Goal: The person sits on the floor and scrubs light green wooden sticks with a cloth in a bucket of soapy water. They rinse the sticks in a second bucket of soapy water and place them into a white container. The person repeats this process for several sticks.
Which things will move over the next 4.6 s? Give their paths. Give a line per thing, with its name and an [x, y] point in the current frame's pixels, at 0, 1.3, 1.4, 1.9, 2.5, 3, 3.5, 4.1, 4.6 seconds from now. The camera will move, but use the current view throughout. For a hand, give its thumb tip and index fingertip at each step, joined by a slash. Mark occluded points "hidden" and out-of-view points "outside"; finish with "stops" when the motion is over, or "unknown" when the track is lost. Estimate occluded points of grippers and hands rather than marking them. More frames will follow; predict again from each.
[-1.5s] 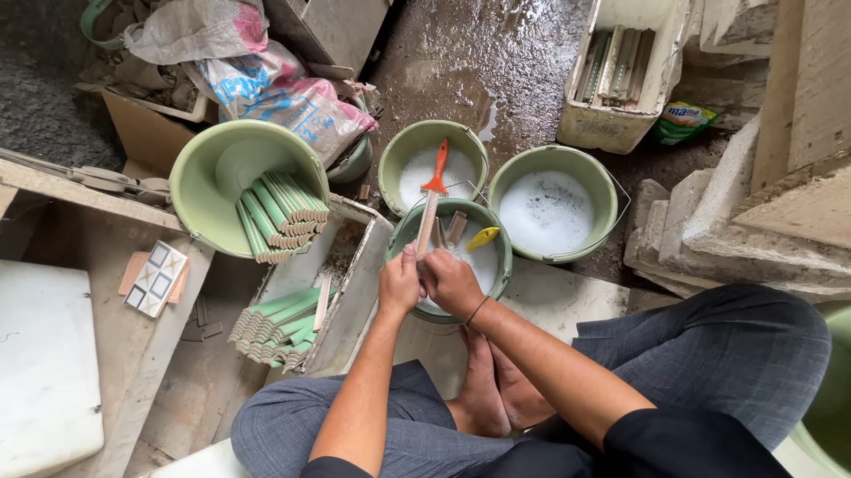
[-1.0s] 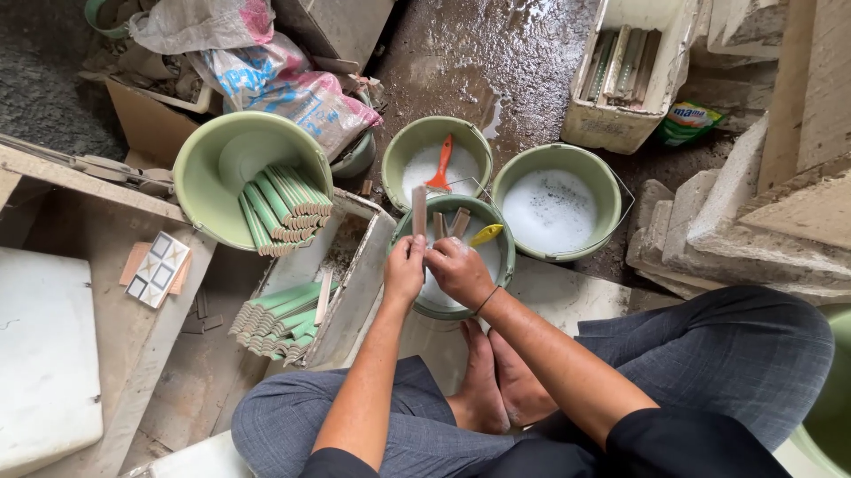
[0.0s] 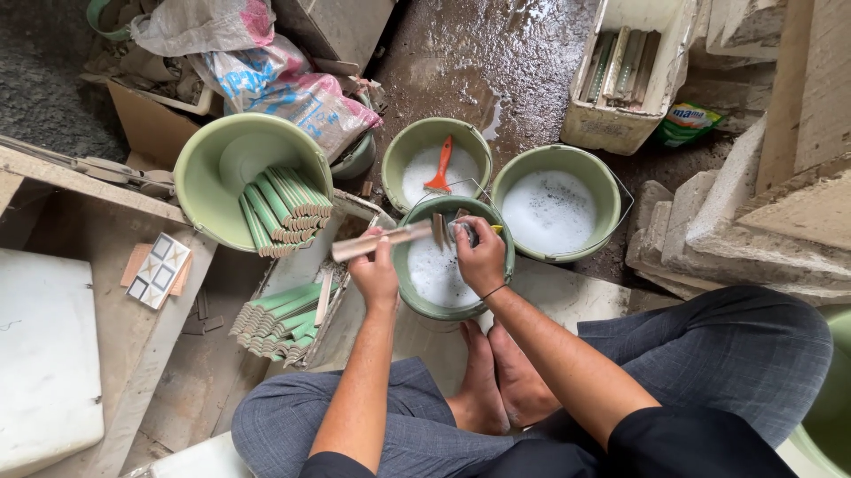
light green stick with tan back: [380, 240] [419, 248] [424, 249] [424, 250] [417, 252] [414, 217] [533, 169] [546, 176] [542, 169]
gray soapy scrubbing cloth: [460, 232] [438, 248] [441, 244] [455, 236] [468, 229] [445, 277] stops
left hand: [388, 242]/[378, 232] [418, 246]/[416, 240] [422, 250]/[421, 243] [424, 250]/[422, 243] [409, 250]/[409, 245] [416, 213]/[404, 202] [539, 173]/[543, 171] [543, 181]/[547, 184] [542, 175]/[547, 176]
right hand: [459, 226]/[457, 223] [433, 250]/[433, 239] [442, 246]/[441, 237] [454, 236]/[452, 229] [465, 229]/[466, 220] [530, 185]/[519, 175] [572, 201]/[575, 207] [561, 138]/[552, 140] [582, 206]/[584, 210]

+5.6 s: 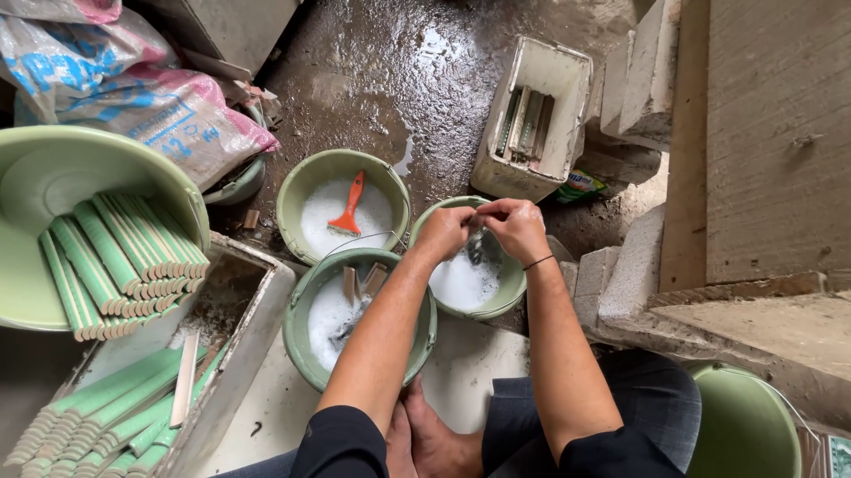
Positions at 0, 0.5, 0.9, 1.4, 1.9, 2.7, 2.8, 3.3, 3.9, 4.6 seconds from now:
light green stick with tan back: [475, 232] [453, 227] [449, 211] [474, 226] [457, 213] [474, 225] [473, 223] [465, 214] [462, 232] [473, 217]
left hand: [469, 227]/[475, 230] [456, 219]/[465, 196] [451, 220]/[458, 202] [471, 234]/[483, 225] [452, 223]/[474, 209] [476, 231]/[487, 220] [473, 231]/[488, 220] [464, 222]/[481, 208] [462, 235]/[474, 226] [476, 224]/[484, 205]
right hand: [478, 218]/[475, 207] [480, 228]/[476, 231] [474, 236]/[469, 241] [493, 190]/[482, 188] [479, 241]/[486, 243] [502, 198]/[494, 179] [515, 211]/[510, 182] [477, 236]/[485, 239] [488, 202]/[473, 206] [483, 237]/[482, 234]

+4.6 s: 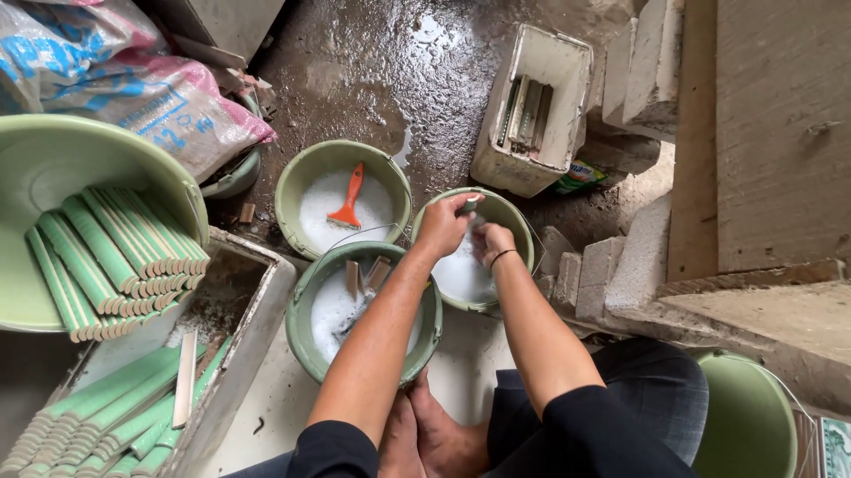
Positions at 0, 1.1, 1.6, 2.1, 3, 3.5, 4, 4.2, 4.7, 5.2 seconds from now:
light green stick with tan back: [468, 208] [478, 217] [465, 214] [474, 217] [463, 220] [489, 200] [532, 155] [547, 131] [474, 258] [466, 253]
left hand: [471, 216]/[480, 196] [474, 217]/[483, 201] [467, 217]/[476, 202] [477, 223]/[487, 208] [462, 217]/[471, 214] [494, 207]/[502, 188] [544, 135]/[562, 111] [558, 107]/[586, 78] [472, 263]/[482, 254] [463, 261]/[469, 248]
right hand: [477, 228]/[476, 225] [492, 209]/[487, 206] [482, 228]/[475, 226] [521, 180]/[513, 174] [489, 190]/[477, 197] [507, 219]/[502, 210] [487, 235]/[482, 224] stops

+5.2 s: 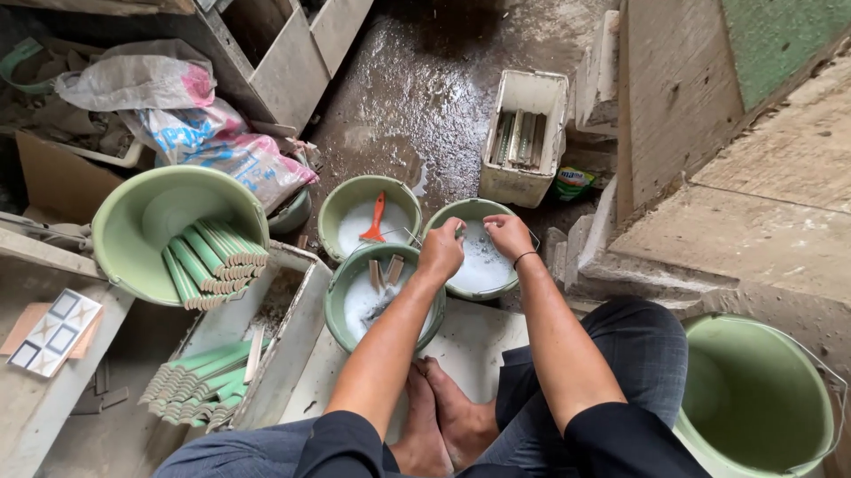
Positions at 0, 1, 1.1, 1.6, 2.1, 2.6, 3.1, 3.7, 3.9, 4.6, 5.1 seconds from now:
light green stick with tan back: [460, 232] [447, 234] [425, 222] [171, 248] [212, 257] [213, 240] [214, 243] hidden hidden hidden hidden
gray soapy scrubbing cloth: [374, 315] [374, 315] [374, 315] [374, 315] [374, 315] [374, 315] [374, 315] [374, 315] [374, 315] [382, 313] [365, 277]
light green stick with tan back: [375, 274] [375, 274] [375, 274] [375, 274] [375, 274] [375, 274] [375, 274] [375, 274] [377, 267] [345, 285] [354, 297]
left hand: [459, 240]/[464, 230] [447, 226]/[450, 211] [429, 223]/[426, 208] [186, 245]/[153, 255] [241, 268]/[221, 264] [257, 246]/[231, 248] [234, 255]/[224, 246] [357, 287]/[360, 276] [386, 275]/[371, 275] [342, 280]/[338, 270] [363, 295]/[362, 286]
right hand: [484, 224]/[482, 219] [464, 234]/[469, 238] [470, 234]/[468, 246] [471, 239]/[468, 232] [473, 241]/[470, 234] [471, 242]/[468, 235] [470, 243]/[466, 236] [455, 229]/[447, 221] [415, 263]/[402, 253] [391, 315]/[392, 313] [375, 277]/[367, 261]

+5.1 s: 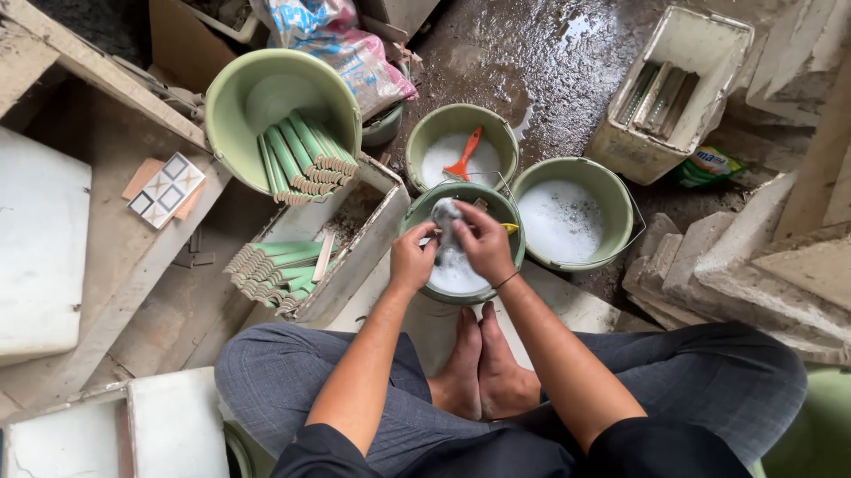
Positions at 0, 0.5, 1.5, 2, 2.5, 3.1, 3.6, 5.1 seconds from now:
gray soapy scrubbing cloth: [447, 220] [443, 230] [452, 224] [440, 224] [444, 230] [460, 232] [442, 227] [444, 240]
left hand: [437, 237]/[440, 227] [432, 231]/[429, 224] [422, 221]/[420, 216] [427, 226]/[427, 223] [436, 227]/[434, 225] [425, 224]/[425, 225] [429, 221]/[426, 212] [428, 226]/[432, 218]
right hand: [456, 222]/[452, 203] [451, 235]/[446, 226] [453, 240]/[447, 232] [449, 227]/[441, 223] [450, 230]/[445, 219] [461, 238]/[456, 228] [444, 232]/[439, 225] [446, 233]/[444, 225]

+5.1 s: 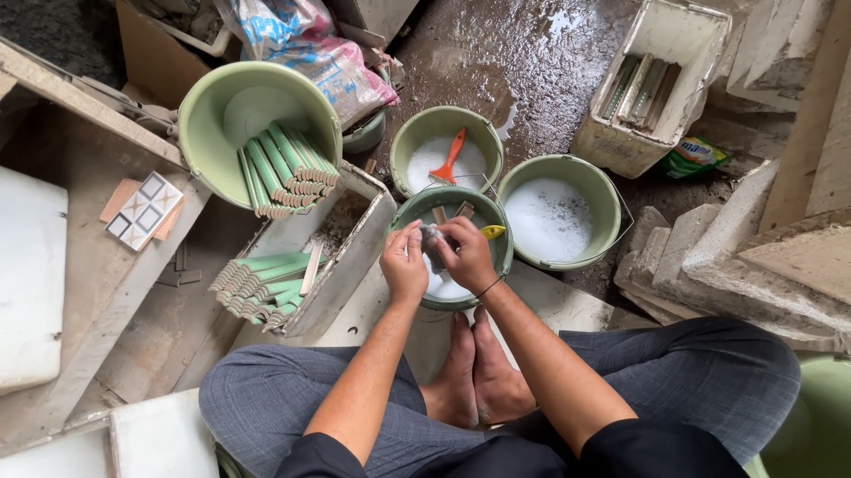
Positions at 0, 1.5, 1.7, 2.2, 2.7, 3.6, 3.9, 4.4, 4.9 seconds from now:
gray soapy scrubbing cloth: [433, 244] [442, 250] [433, 233] [436, 240] [442, 238] [437, 248] [447, 244] [468, 234] [453, 241]
light green stick with tan back: [420, 234] [418, 233] [423, 232] [427, 234] [428, 231] [421, 231] [398, 228] [422, 224] [427, 243]
left hand: [416, 230]/[420, 222] [397, 220]/[402, 213] [421, 227]/[426, 221] [417, 227]/[423, 222] [416, 228]/[422, 222] [402, 224]/[411, 218] [349, 222]/[352, 210] [369, 240]/[376, 226] [435, 232]/[430, 246]
right hand: [435, 236]/[433, 229] [441, 250]/[439, 237] [433, 238]/[433, 226] [435, 238]/[436, 229] [440, 239]/[440, 231] [434, 239]/[435, 229] [445, 243]/[444, 232] [481, 208]/[482, 211] [459, 220]/[459, 217]

